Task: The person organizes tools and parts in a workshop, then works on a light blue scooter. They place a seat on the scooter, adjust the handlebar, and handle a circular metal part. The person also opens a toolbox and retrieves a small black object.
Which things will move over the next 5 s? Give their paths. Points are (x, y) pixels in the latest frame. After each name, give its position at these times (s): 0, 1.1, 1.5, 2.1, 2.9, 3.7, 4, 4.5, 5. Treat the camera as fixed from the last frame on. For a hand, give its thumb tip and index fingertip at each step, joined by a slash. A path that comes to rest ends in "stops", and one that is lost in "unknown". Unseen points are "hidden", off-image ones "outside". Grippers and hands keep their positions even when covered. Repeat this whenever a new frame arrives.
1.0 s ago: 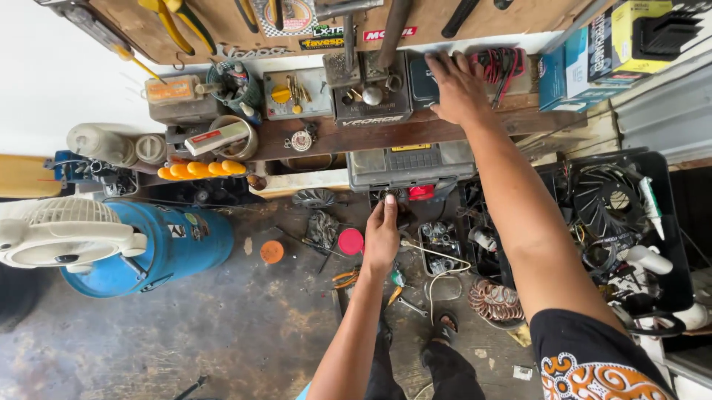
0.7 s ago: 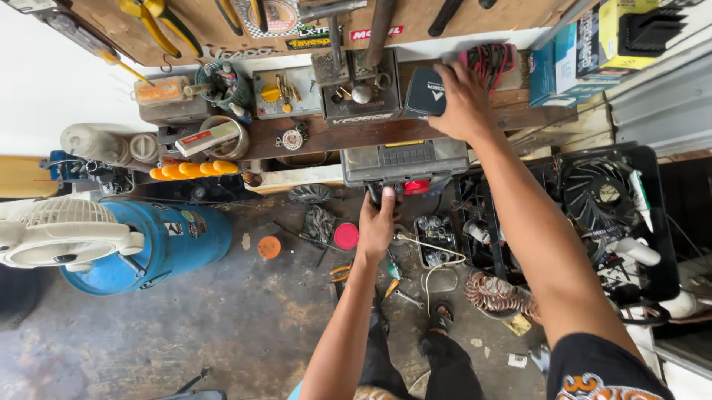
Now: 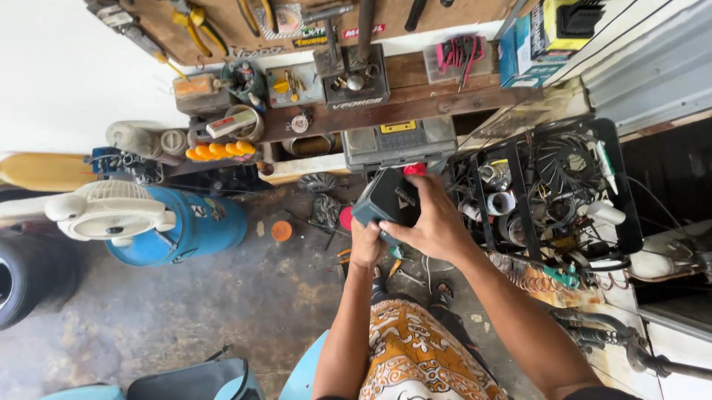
small dark tin box with lid: (388, 203) (393, 237) (397, 225) (407, 215) (404, 213) stops
small dark metal socket: hidden hidden hidden (345, 209) (374, 208) hidden hidden hidden hidden
left hand: (377, 220)/(385, 203) (372, 224)/(391, 210) (376, 207)/(398, 209) (355, 221)/(355, 217) (377, 217)/(376, 208) (389, 218)/(364, 193) (382, 218)/(382, 199) stops
right hand: (384, 229)/(405, 178) (415, 220)/(414, 183) (407, 201)/(421, 179) (415, 192)/(436, 177) (413, 193)/(433, 176) (415, 195)/(432, 174) (414, 197)/(431, 172) (408, 198)/(424, 170) (408, 195)/(427, 168)

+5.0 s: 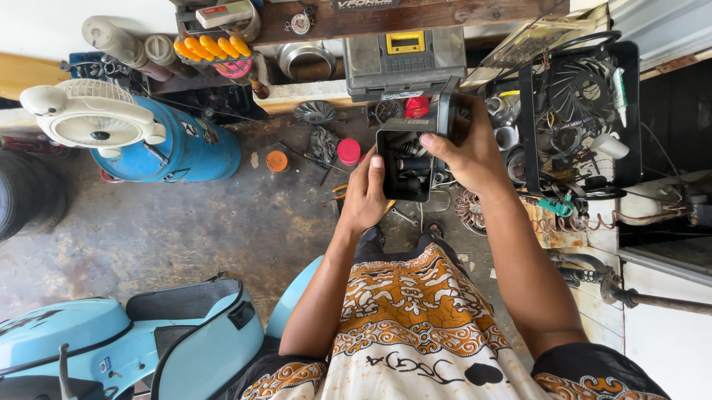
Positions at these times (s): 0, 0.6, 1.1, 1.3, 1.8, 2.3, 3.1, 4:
small dark tin box with lid: (406, 162) (411, 155) (409, 158) (410, 158) (410, 154) (407, 158) (398, 208) (412, 192)
left hand: (377, 160)/(386, 139) (408, 171)/(407, 144) (404, 172)/(405, 153) (404, 171)/(407, 154) (403, 166)/(407, 150) (412, 167)/(396, 139) (360, 205)/(372, 190) (404, 193)/(387, 169)
right hand: (421, 136)/(446, 99) (422, 137)/(452, 100) (423, 140)/(450, 100) (419, 139)/(448, 100) (419, 138)/(449, 95) (420, 138)/(444, 97) (381, 235)/(423, 189) (434, 194)/(433, 179)

